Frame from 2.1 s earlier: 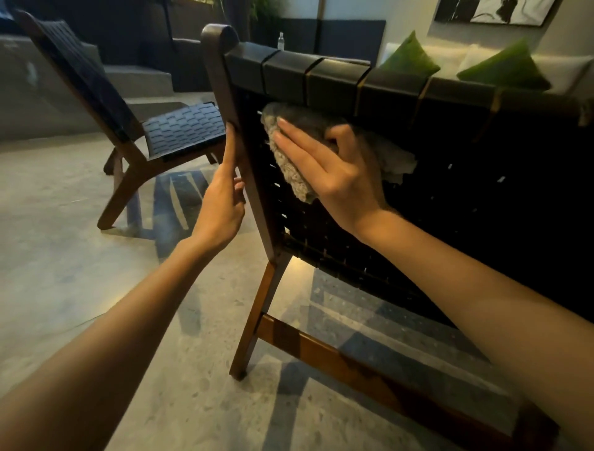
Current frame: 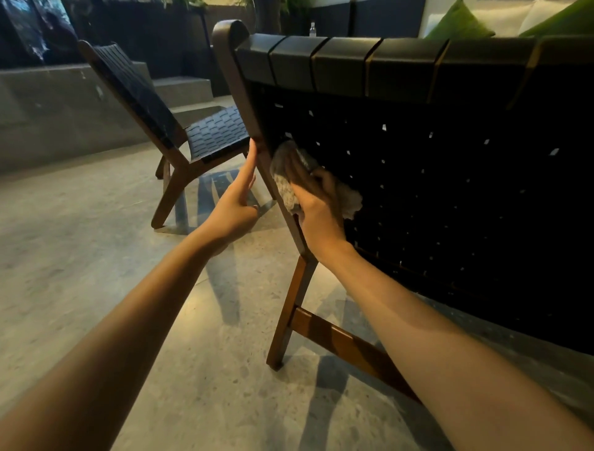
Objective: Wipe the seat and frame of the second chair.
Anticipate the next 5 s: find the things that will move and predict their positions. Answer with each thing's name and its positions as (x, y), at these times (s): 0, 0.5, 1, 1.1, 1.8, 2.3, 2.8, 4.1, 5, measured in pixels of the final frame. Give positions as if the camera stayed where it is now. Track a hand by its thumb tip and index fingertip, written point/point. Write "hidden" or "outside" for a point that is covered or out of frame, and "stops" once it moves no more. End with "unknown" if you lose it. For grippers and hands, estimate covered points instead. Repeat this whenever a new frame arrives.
gray cleaning cloth: (302, 181) (335, 249) (370, 264) (388, 273) outside outside outside outside outside
right hand: (296, 198)/(291, 174) (314, 261)/(314, 242) (346, 282)/(357, 242) (374, 288)/(377, 246) outside outside outside outside outside

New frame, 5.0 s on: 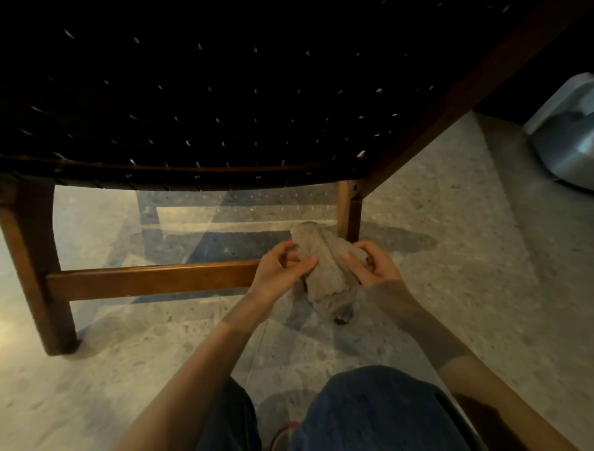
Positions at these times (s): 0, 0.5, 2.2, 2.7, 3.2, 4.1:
gray cleaning cloth: (327, 268) (344, 261) (348, 245) (344, 273) (341, 300) (280, 267)
left hand: (316, 255)/(305, 240) (327, 245)/(317, 230) (346, 242)/(337, 218) unknown
right hand: (341, 254)/(339, 255) (365, 263)/(373, 249) (357, 239)/(345, 239) unknown

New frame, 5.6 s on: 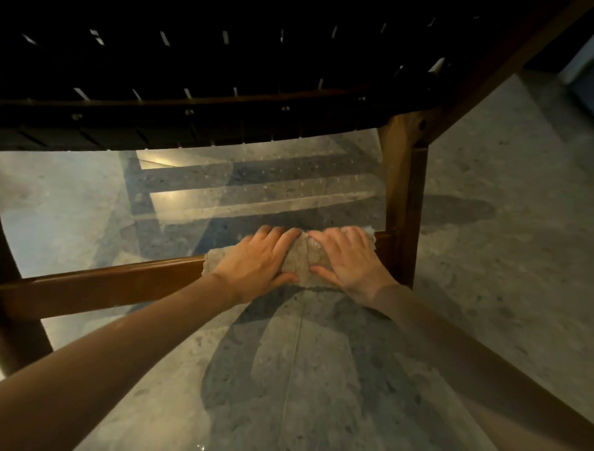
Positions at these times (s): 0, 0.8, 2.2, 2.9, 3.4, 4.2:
gray cleaning cloth: (302, 259) (294, 260) (281, 258) (175, 275) (119, 293) (75, 331)
left hand: (304, 277)/(301, 229) (291, 277)/(289, 230) (275, 275)/(271, 233) (169, 296)/(160, 247) (86, 285)/(87, 259) (53, 353)/(41, 347)
right hand: (308, 264)/(310, 230) (297, 275)/(300, 227) (291, 288)/(291, 241) (186, 306)/(191, 245) (129, 272)/(127, 256) (102, 343)/(98, 327)

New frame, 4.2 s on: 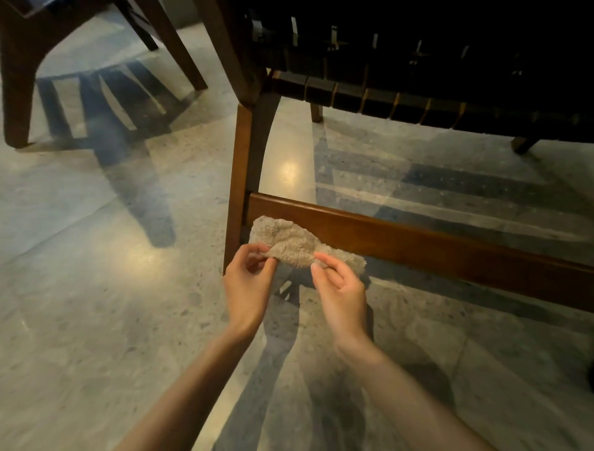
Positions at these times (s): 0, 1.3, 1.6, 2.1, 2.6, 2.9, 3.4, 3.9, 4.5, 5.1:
gray cleaning cloth: (297, 245) (370, 260) (485, 287) (488, 289) (326, 244) (256, 170) (152, 37) outside hidden hidden
left hand: (275, 256)/(273, 247) (366, 245)/(351, 241) (505, 284)/(483, 277) (480, 288)/(470, 279) (316, 234)/(293, 229) (227, 159)/(210, 141) (114, 45)/(94, 19) outside unknown
right hand: (312, 264)/(314, 250) (396, 271)/(401, 261) (531, 303)/(524, 293) (525, 304)/(531, 294) (352, 252)/(358, 249) (291, 167)/(295, 136) (216, 24)/outside unknown

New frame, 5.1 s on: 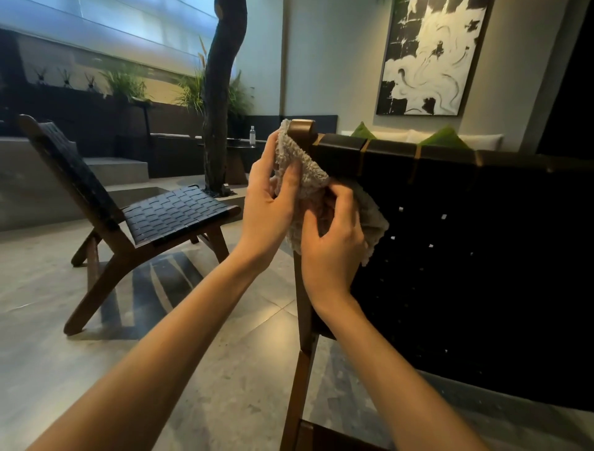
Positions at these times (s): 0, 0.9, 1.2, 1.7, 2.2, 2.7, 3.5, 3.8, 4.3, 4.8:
gray cleaning cloth: (317, 195) (313, 325) (311, 347) (310, 350) (304, 377) (301, 406) (294, 434) outside outside outside
left hand: (295, 165)/(278, 127) (300, 312)/(312, 310) (299, 337)/(311, 345) (303, 345)/(308, 331) (302, 368)/(306, 356) (296, 401)/(299, 386) (286, 431)/(292, 435) outside outside/(281, 448) outside
right hand: (308, 207)/(324, 185) (311, 324)/(318, 307) (311, 350)/(313, 339) (313, 352)/(323, 332) (300, 379)/(305, 362) (298, 408)/(305, 380) (292, 434)/(301, 408) outside/(292, 446) outside outside

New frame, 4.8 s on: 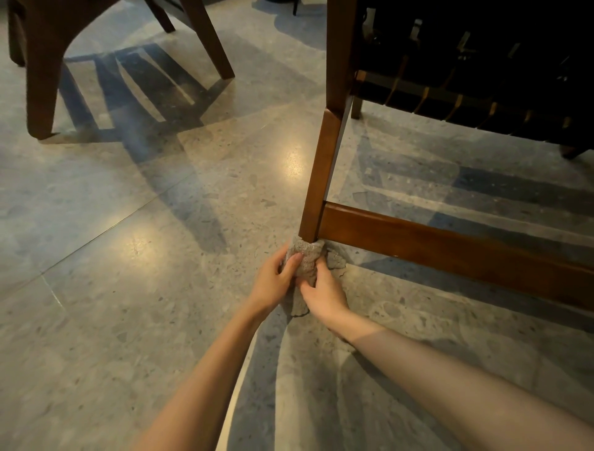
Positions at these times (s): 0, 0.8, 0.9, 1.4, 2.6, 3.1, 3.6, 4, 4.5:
gray cleaning cloth: (309, 265) (365, 221) (411, 196) (404, 157) (381, 106) (410, 117) (440, 129) (507, 152) outside
left hand: (299, 255)/(309, 252) (359, 202)/(349, 164) (401, 185)/(400, 147) (379, 143)/(377, 115) (325, 184)/(340, 150) (347, 195)/(364, 153) (424, 216)/(413, 183) (465, 229)/(451, 201) (528, 234)/(510, 220)
right hand: (300, 275)/(310, 248) (376, 201)/(360, 176) (418, 183)/(403, 157) (412, 159)/(414, 156) (373, 92)/(374, 107) unknown

